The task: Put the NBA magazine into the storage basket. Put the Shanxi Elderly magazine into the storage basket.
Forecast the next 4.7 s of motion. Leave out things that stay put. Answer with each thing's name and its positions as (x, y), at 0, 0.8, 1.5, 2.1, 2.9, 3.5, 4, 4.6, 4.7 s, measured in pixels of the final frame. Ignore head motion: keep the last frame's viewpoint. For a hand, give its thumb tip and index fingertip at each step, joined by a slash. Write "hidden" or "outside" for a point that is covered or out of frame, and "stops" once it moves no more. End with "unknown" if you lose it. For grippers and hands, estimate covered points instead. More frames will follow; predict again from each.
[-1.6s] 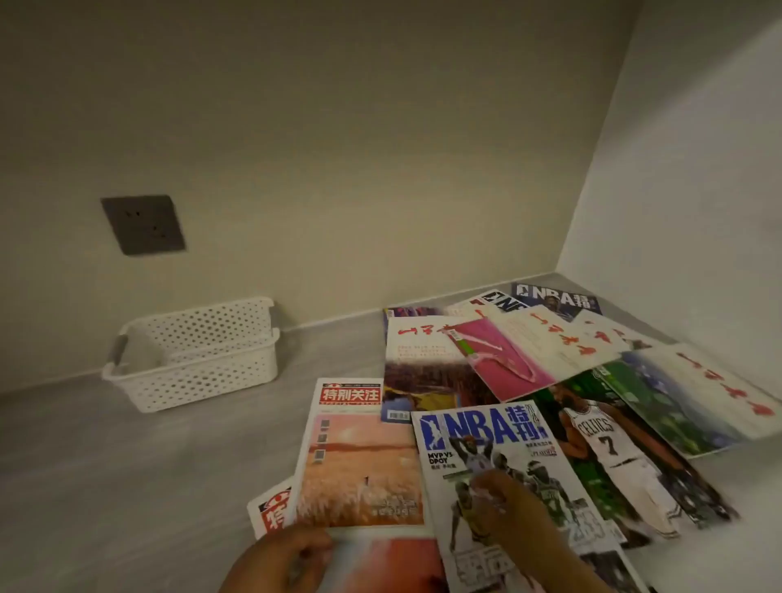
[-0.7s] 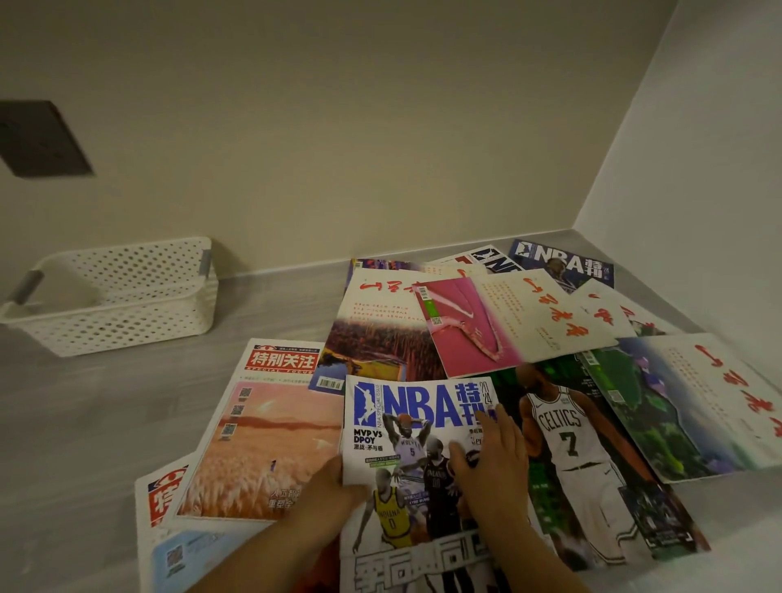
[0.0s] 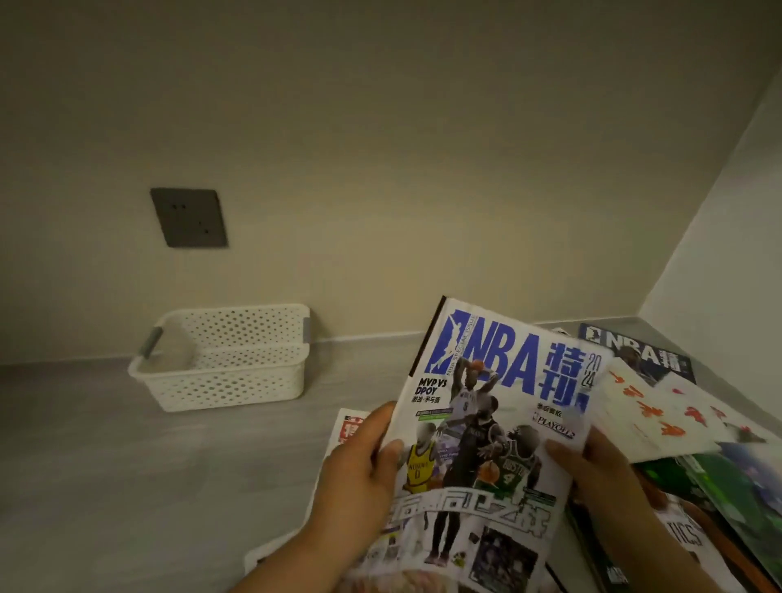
white NBA magazine with blue title: (477, 446) (252, 267) (279, 306) (285, 302) (236, 297) stops
Shanxi Elderly magazine with pink cover: (601, 418) (601, 418) (601, 418) (601, 418) (601, 418) (601, 418) (587, 423) (580, 415) (591, 404)
left hand: (400, 434)/(421, 402) (120, 258)/(123, 236) (169, 301)/(169, 289) (171, 293)/(163, 293) (345, 422)/(349, 429) (543, 409)/(529, 388) (531, 402)/(505, 362) (516, 381)/(516, 378) (513, 380)/(525, 387)
right hand: (542, 440)/(545, 426) (254, 228)/(242, 215) (272, 285)/(269, 278) (266, 288)/(283, 265) (535, 446)/(555, 433) (595, 480)/(620, 454) (617, 471)/(608, 474) (624, 488)/(629, 459) (621, 471)/(636, 451)

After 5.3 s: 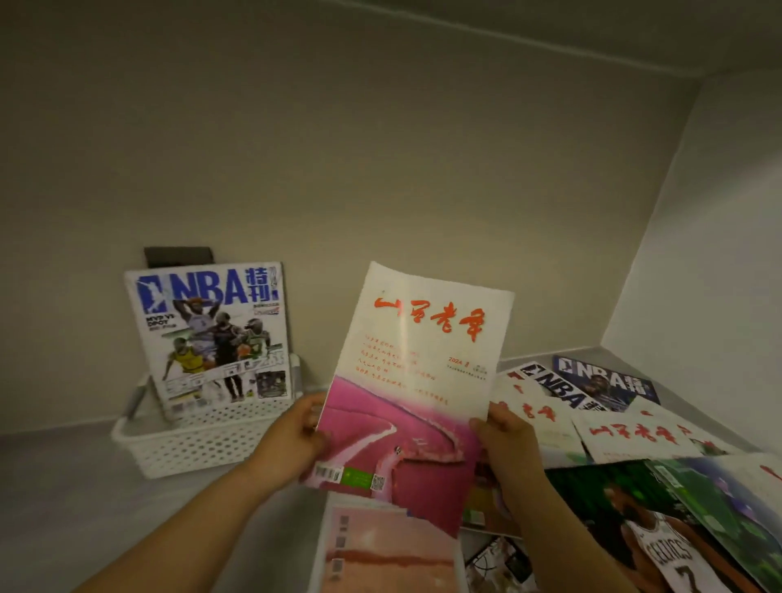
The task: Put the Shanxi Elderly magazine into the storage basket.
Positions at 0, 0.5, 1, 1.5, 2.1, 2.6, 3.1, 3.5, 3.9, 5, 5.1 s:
Shanxi Elderly magazine with pink cover: (413, 394) (240, 332) (226, 349) (238, 358) (236, 343) (224, 345) stops
Shanxi Elderly magazine with autumn forest cover: (495, 459) (495, 459) (495, 459) (495, 459) (495, 459) (495, 459) (495, 459) (495, 459) (481, 452) (379, 375) (358, 362)
left hand: (328, 425)/(343, 397) (149, 356)/(150, 346) (137, 367)/(138, 373) (156, 362)/(145, 336) (147, 346)/(152, 347) (147, 381)/(156, 365) (311, 489)/(323, 495) (419, 514)/(421, 487) (438, 483)/(427, 468) (286, 419)/(287, 392) (258, 412)/(259, 386)
right hand: (470, 424)/(455, 412) (292, 359)/(281, 353) (279, 361)/(268, 369) (265, 355)/(271, 324) (263, 346)/(272, 317) (315, 388)/(322, 355) (477, 484)/(480, 474) (527, 494)/(545, 476) (513, 506)/(531, 474) (427, 405)/(423, 394) (397, 389)/(396, 377)

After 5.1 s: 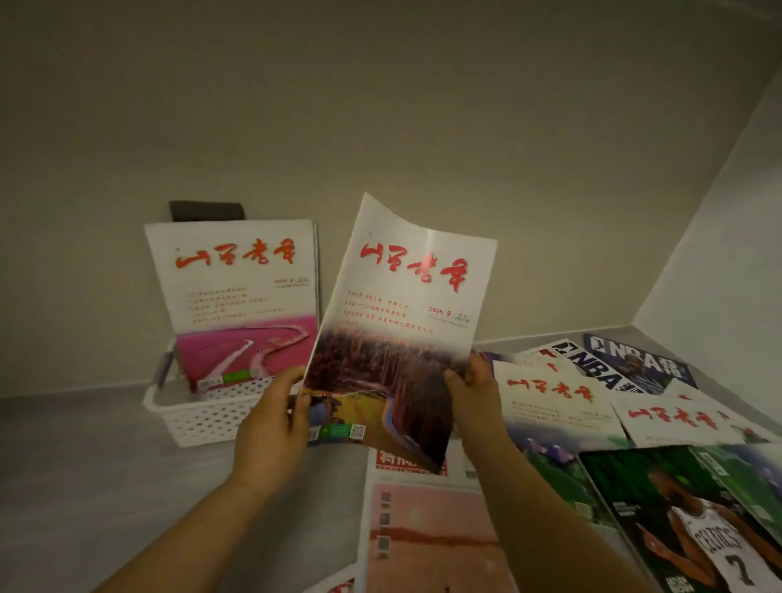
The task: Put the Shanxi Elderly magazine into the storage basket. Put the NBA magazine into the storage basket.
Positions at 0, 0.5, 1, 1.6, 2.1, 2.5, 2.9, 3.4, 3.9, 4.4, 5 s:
Shanxi Elderly magazine with autumn forest cover: (401, 336) (258, 271) (266, 317) (265, 311) (246, 307) stops
dark green NBA magazine with Celtics player: (703, 532) (703, 532) (703, 532) (703, 532) (703, 532) (703, 532) (707, 570) (713, 574) (716, 572) (686, 510) (415, 390)
left hand: (305, 388)/(304, 360) (171, 295)/(171, 294) (172, 327)/(164, 318) (183, 316)/(181, 298) (234, 354)/(243, 338) (441, 482)/(471, 488) (634, 561)/(619, 530) outside/(667, 548) outside/(698, 579) (671, 525)/(681, 496) (339, 415)/(341, 378)
right hand: (449, 368)/(446, 354) (313, 287)/(314, 282) (313, 324)/(311, 330) (296, 325)/(302, 291) (361, 360)/(362, 343) (553, 451)/(533, 447) (757, 553)/(753, 519) (751, 558)/(755, 524) (754, 561)/(749, 523) (738, 501)/(738, 487) (479, 383)/(472, 377)

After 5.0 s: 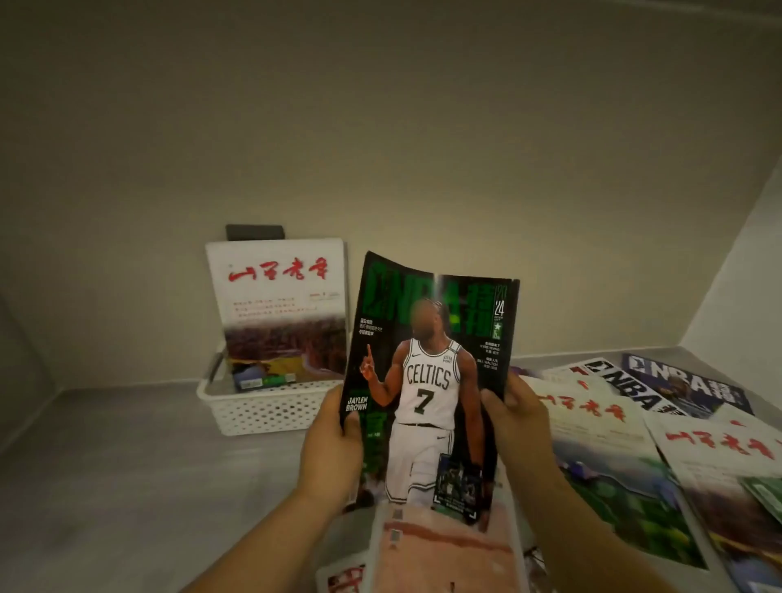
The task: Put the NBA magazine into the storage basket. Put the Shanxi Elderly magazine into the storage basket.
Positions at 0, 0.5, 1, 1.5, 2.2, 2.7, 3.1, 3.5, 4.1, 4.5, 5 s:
dark green NBA magazine with Celtics player: (424, 389) (288, 302) (293, 324) (301, 326) (297, 320) (297, 321) (288, 319) stops
Shanxi Elderly magazine with green lake cover: (605, 459) (605, 459) (605, 459) (605, 459) (605, 459) (605, 459) (605, 459) (605, 459) (605, 459) (595, 455) (590, 410)
left hand: (351, 404)/(356, 373) (198, 313)/(206, 302) (214, 333)/(220, 323) (223, 328)/(217, 320) (234, 316)/(232, 303) (237, 321)/(224, 313) (290, 347)/(286, 331) (467, 434)/(481, 439) (574, 505)/(539, 472) (557, 477)/(557, 470) (528, 435)/(552, 426)
right hand: (482, 383)/(475, 377) (337, 303)/(326, 293) (334, 318)/(327, 321) (350, 321)/(346, 312) (322, 308)/(331, 294) (340, 324)/(361, 303) (402, 354)/(406, 339) (604, 459)/(594, 444) (662, 532)/(667, 497) (663, 533)/(665, 498) (649, 463)/(631, 433)

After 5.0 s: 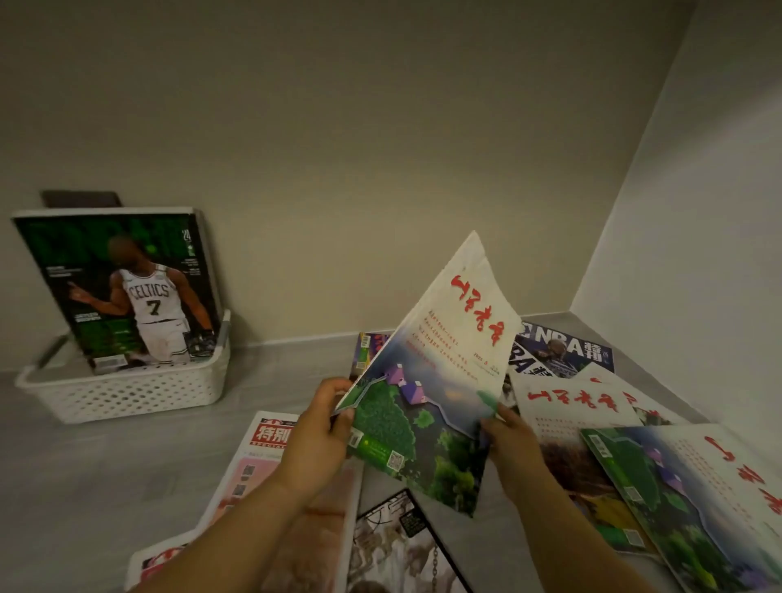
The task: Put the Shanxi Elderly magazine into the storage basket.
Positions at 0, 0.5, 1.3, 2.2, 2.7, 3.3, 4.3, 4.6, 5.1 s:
Shanxi Elderly magazine with green lake cover: (434, 377) (253, 321) (142, 271) (147, 294) stops
Shanxi Elderly magazine with autumn forest cover: (580, 452) (580, 452) (580, 452) (580, 452) (580, 452) (580, 452) (569, 447) (567, 430) (467, 346)
left hand: (347, 405)/(360, 395) (128, 387)/(132, 351) (56, 303)/(60, 288) (80, 299)/(69, 282) (67, 326)/(66, 311) (306, 451)/(318, 447) (584, 468)/(603, 480) (569, 458)/(567, 450) (440, 392)/(437, 367)
right hand: (481, 423)/(472, 397) (293, 358)/(279, 343) (194, 293)/(181, 277) (190, 297)/(210, 276) (235, 326)/(256, 295) (454, 445)/(445, 435) (653, 512)/(674, 486) (654, 512)/(673, 486) (553, 398)/(556, 386)

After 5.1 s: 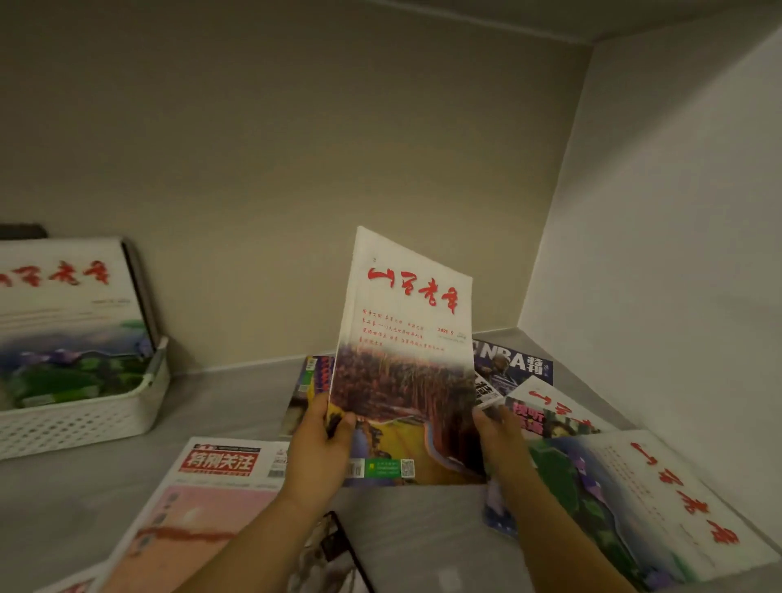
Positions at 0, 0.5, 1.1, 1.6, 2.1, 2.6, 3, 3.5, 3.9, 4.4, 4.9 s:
Shanxi Elderly magazine with autumn forest cover: (403, 364) (236, 345) (115, 296) (150, 339) (150, 340) (145, 339) (127, 329) (127, 329) hidden hidden hidden
left hand: (348, 408)/(348, 384) (69, 396)/(73, 372) outside outside (1, 333)/outside outside (12, 341)/(10, 323) (364, 416)/(375, 425) (503, 493)/(506, 486) (548, 470)/(529, 436) (545, 443)/(535, 436)
right hand: (470, 411)/(478, 399) (220, 355)/(215, 349) (84, 298)/(89, 290) (126, 337)/(131, 334) (129, 339)/(150, 303) (139, 344)/(165, 312) (201, 359)/(206, 346) (567, 495)/(557, 494) (622, 539)/(633, 513) (617, 536)/(626, 509) (618, 540)/(640, 511)

